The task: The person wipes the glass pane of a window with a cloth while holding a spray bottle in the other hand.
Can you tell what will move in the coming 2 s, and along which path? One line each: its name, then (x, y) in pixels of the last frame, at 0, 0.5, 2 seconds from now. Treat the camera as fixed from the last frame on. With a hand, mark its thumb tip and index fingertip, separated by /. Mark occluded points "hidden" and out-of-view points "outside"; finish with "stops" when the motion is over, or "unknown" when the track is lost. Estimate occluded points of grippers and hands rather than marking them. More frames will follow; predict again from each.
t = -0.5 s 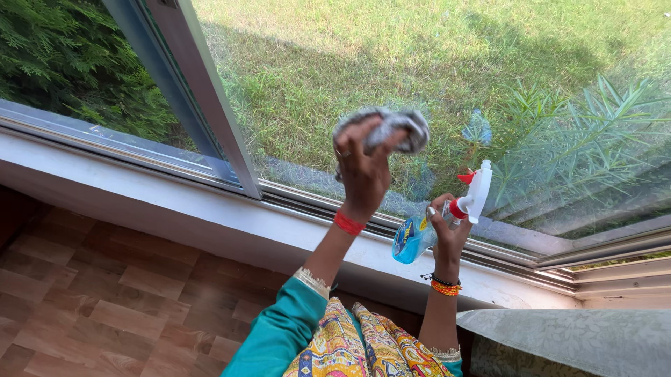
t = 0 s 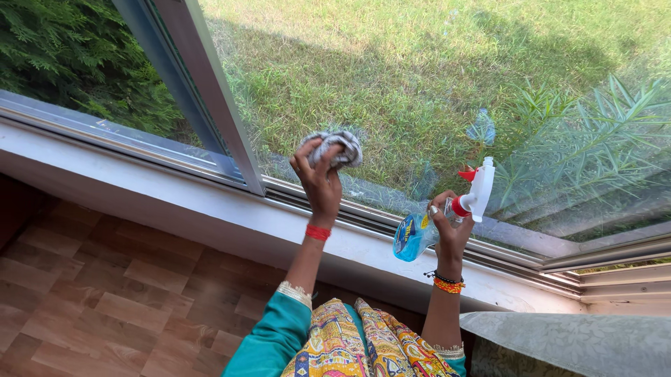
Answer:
grey cleaning cloth: (333, 149) (371, 77) (458, 108)
left hand: (334, 162)/(340, 147) (376, 96)/(382, 77) (467, 126)/(492, 114)
right hand: (431, 209)/(438, 203) (430, 208)/(442, 191) (440, 214)/(474, 185)

